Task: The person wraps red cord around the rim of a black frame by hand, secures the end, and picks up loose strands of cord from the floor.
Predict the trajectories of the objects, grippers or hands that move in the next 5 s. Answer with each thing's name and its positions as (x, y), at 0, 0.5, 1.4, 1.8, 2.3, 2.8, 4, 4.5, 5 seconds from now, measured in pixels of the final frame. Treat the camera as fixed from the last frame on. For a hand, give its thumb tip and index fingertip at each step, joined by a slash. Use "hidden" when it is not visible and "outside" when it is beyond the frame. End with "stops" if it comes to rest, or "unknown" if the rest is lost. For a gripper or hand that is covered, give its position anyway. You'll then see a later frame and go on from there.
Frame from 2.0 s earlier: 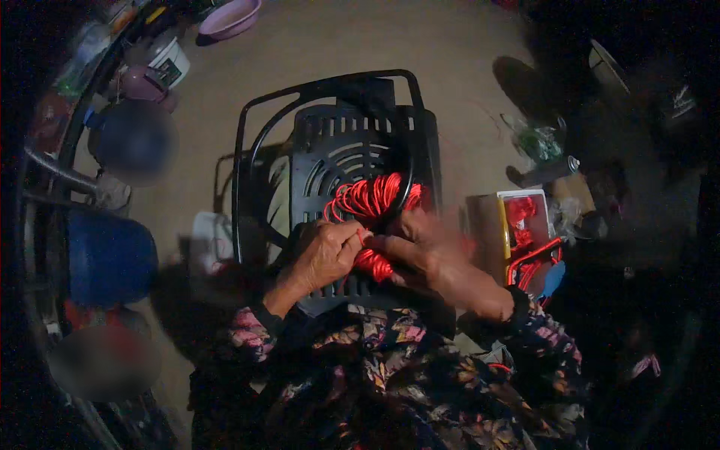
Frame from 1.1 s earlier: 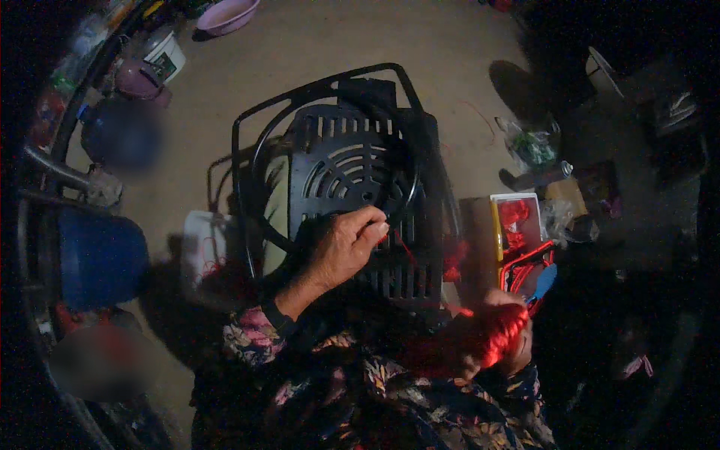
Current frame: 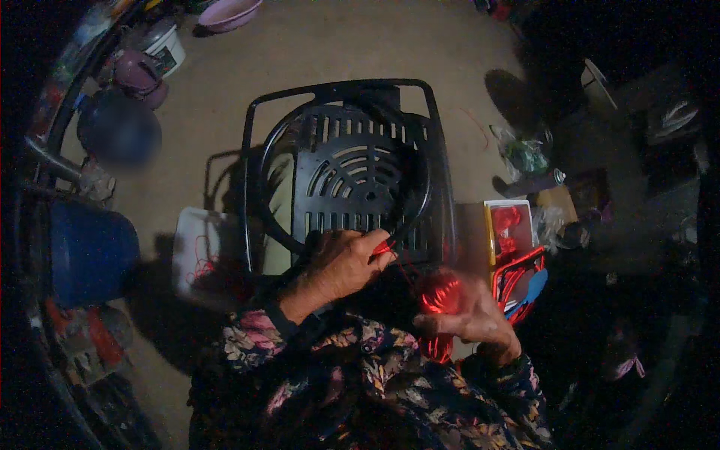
black metal frame with inner ring: (347, 182) (343, 186) (343, 184) (336, 187) (341, 178) (362, 165) (326, 182) (329, 179) (323, 174)
bundle of red cord: (439, 313) (459, 303) (480, 220) (418, 122) (361, 111) (371, 180) (382, 180) (371, 229) (418, 289)
left hand: (391, 252)/(379, 242) (391, 256)/(377, 254) (360, 251)/(364, 235) (362, 264)/(374, 247) (375, 263)/(362, 269) (385, 275)/(372, 278) (353, 230)/(345, 238) (344, 249)/(354, 228) (360, 222)/(345, 234)
right hand: (421, 324)/(427, 293) (450, 299)/(453, 278) (522, 127)/(479, 123) (402, 58)/(404, 79) (350, 126)/(352, 92) (379, 180)/(349, 169) (406, 250)/(384, 236) (383, 277)/(376, 232) (417, 336)/(413, 271)

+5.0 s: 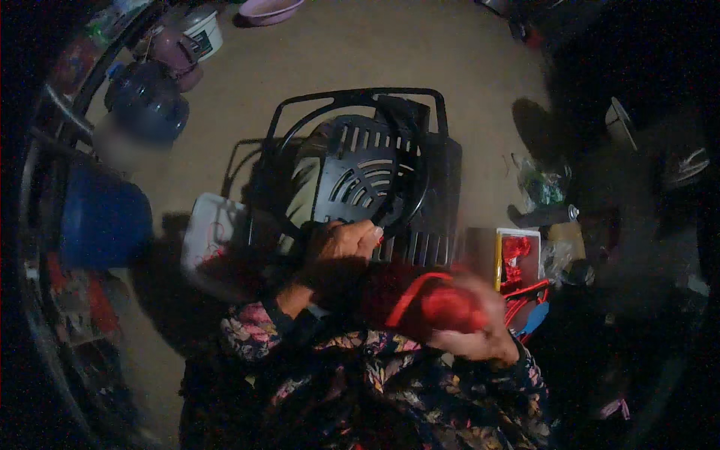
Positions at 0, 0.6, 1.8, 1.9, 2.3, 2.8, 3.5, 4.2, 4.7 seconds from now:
black metal frame with inner ring: (351, 182) (353, 180) (366, 192) (369, 186) (378, 164) (378, 172) (356, 171) (342, 170) (353, 179)
bundle of red cord: (428, 304) (451, 335) (381, 136) (383, 155) (393, 166) (384, 173) (404, 187) (390, 185) (392, 244)
left hand: (380, 233)/(364, 242) (391, 245)/(392, 235) (392, 272)/(381, 269) (394, 281)/(383, 275) (389, 286)/(406, 263) (389, 286)/(397, 266) (382, 254)/(375, 242) (362, 237)/(360, 225) (369, 238)/(377, 228)
right hand: (420, 348)/(425, 287) (434, 364)/(432, 311) (394, 158)/(380, 115) (407, 164)/(380, 128) (402, 188)/(384, 175) (389, 190)/(366, 172) (439, 238)/(426, 224) (402, 247)/(377, 238) (404, 267)/(400, 235)

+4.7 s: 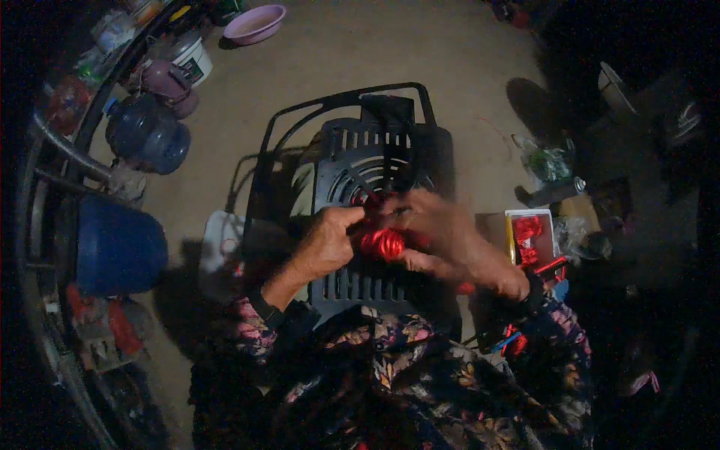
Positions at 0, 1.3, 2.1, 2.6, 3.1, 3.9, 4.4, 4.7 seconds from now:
black metal frame with inner ring: (343, 178) (350, 176) (339, 178) (333, 180) (324, 173) (322, 169) stops
bundle of red cord: (385, 234) (457, 255) (524, 197) (466, 218) (463, 214) (484, 211) (480, 206) (518, 204)
left hand: (366, 233)/(374, 223) (401, 226)/(399, 220) (391, 228)/(386, 220) (368, 226)/(366, 215) (352, 226)/(350, 216) (367, 225)/(359, 213) stops
right hand: (400, 256)/(391, 224) (459, 248)/(478, 220) (501, 185)/(519, 168) (500, 182)/(477, 174) (495, 218)/(486, 189) (503, 201)/(497, 186) (517, 189)/(500, 182) (553, 195)/(537, 187)

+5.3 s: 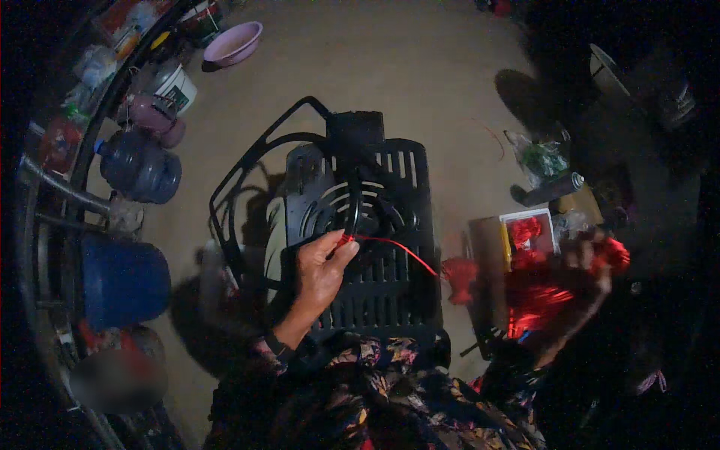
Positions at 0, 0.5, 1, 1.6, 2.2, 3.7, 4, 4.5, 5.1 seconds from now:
black metal frame with inner ring: (290, 202) (295, 213) (301, 217) (312, 215) (312, 211) (335, 205) (334, 206) (333, 207) (346, 205)
bundle of red cord: (554, 283) (434, 280) (430, 292) (441, 303) (443, 283) (422, 285) (422, 287) (420, 288) (516, 275)
left hand: (352, 248)/(346, 237) (363, 262)/(352, 249) (367, 267)/(359, 254) (357, 253)/(362, 254) (365, 246)/(368, 256) (392, 231)/(402, 237) (383, 224)/(401, 236) (399, 237)/(408, 240) (403, 262)/(399, 260)
right hand: (599, 260)/(581, 228) (409, 273)/(424, 275) (405, 296)/(418, 290) (416, 324)/(430, 293) (423, 290)/(436, 282) (406, 261)/(410, 257) (405, 263)/(409, 258) (408, 261)/(413, 260) (497, 301)/(518, 248)

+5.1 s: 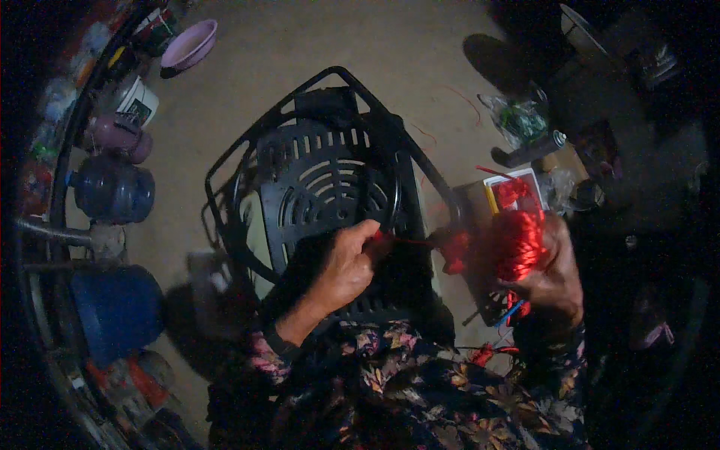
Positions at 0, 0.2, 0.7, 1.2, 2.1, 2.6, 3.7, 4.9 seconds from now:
black metal frame with inner ring: (321, 191) (312, 195) (297, 191) (269, 190) (299, 181) (299, 201) (295, 201) (296, 193)
bundle of red cord: (515, 247) (462, 195) (279, 131) (277, 147) (346, 222) (344, 206) (349, 245) (470, 372)
left hand: (391, 244)/(386, 242) (378, 246)/(375, 237) (359, 241)/(359, 250) (335, 245)/(329, 253) (370, 273)/(357, 279) (350, 254)/(342, 264) (339, 253)/(341, 250) (355, 248)/(353, 239)
right hand: (498, 278)/(513, 217) (443, 233)/(451, 183) (284, 162)/(284, 120) (290, 163)/(257, 153) (350, 236)/(329, 232) (393, 267)/(359, 269) (373, 283)/(358, 253) (533, 397)/(516, 405)

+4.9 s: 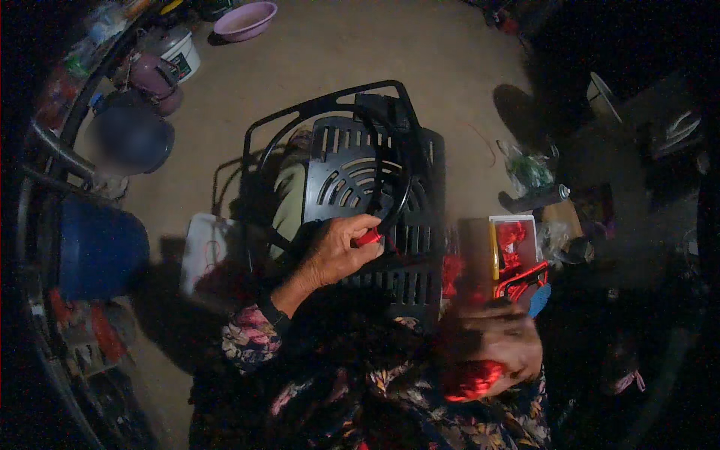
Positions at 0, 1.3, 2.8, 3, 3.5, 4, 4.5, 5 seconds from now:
black metal frame with inner ring: (332, 180) (327, 194) (321, 187) (321, 189) (330, 191) (352, 188) (345, 189) (332, 179)
bundle of red cord: (475, 360) (353, 151) (372, 202) (374, 208) (403, 235) (439, 262) (394, 231) (456, 260)
left hand: (375, 241)/(373, 234) (365, 268)/(362, 270) (357, 239)/(350, 242) (355, 239)/(348, 246) (353, 258)/(352, 257) (394, 255)/(388, 250) (372, 263)/(377, 248) (379, 215)/(366, 228)
right hand: (529, 388)/(520, 386) (370, 165)/(336, 133) (389, 255)/(361, 249) (395, 259)/(367, 251) (416, 247)/(407, 216) (441, 276)/(442, 243) (398, 217)/(393, 194) (469, 277)/(465, 240)

